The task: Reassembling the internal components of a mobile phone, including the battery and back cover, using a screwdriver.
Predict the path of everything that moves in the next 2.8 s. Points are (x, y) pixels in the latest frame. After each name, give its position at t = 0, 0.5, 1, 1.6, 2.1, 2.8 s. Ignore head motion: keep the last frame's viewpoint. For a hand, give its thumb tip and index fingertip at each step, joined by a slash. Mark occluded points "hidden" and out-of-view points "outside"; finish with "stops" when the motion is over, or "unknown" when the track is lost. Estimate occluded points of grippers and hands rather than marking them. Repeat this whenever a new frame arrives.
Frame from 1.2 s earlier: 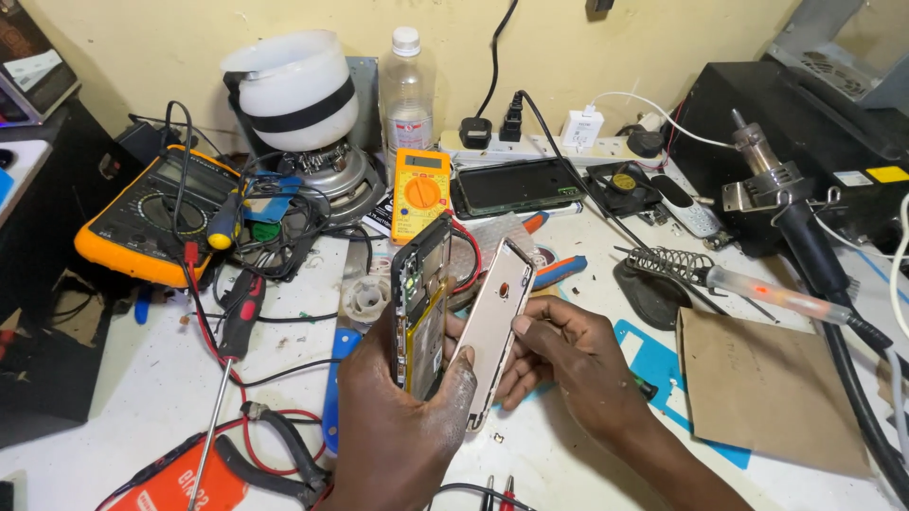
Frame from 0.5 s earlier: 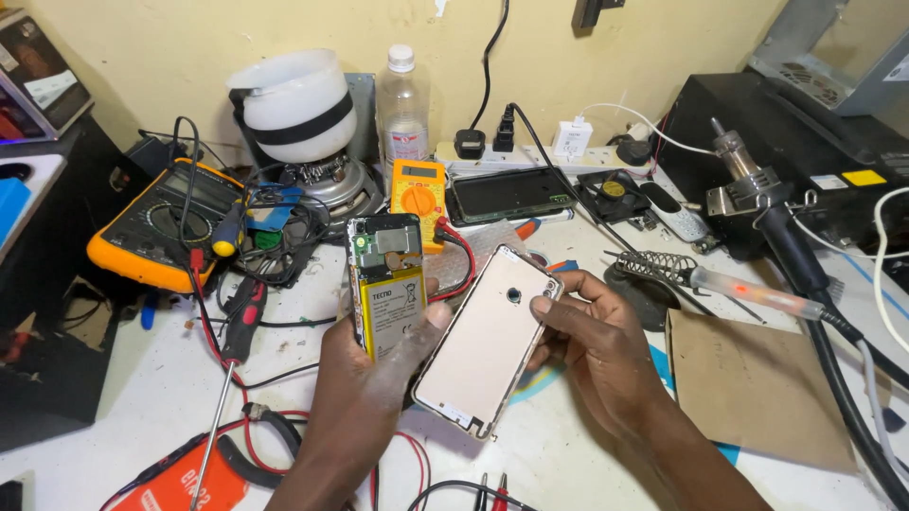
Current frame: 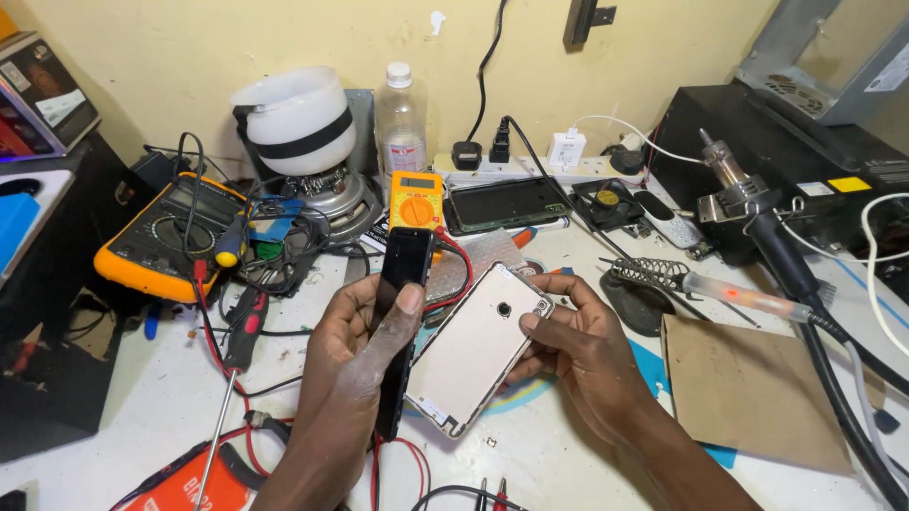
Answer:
black smartphone body with yellow battery: (402, 326) (439, 324) (501, 290) (506, 292) (509, 294) (506, 303)
pale gold phone back cover: (476, 349) (481, 353) (507, 321) (515, 317) (513, 305) (509, 309)
left hand: (411, 293)/(411, 280) (437, 327)/(431, 271) (486, 259)/(500, 234) (493, 266)/(504, 239) (494, 264)/(509, 229) (503, 280)/(509, 244)
right hand: (524, 317)/(530, 289) (528, 305)/(507, 301) (573, 281)/(544, 273) (586, 275)/(552, 262) (588, 273)/(549, 258) (552, 288)/(546, 290)

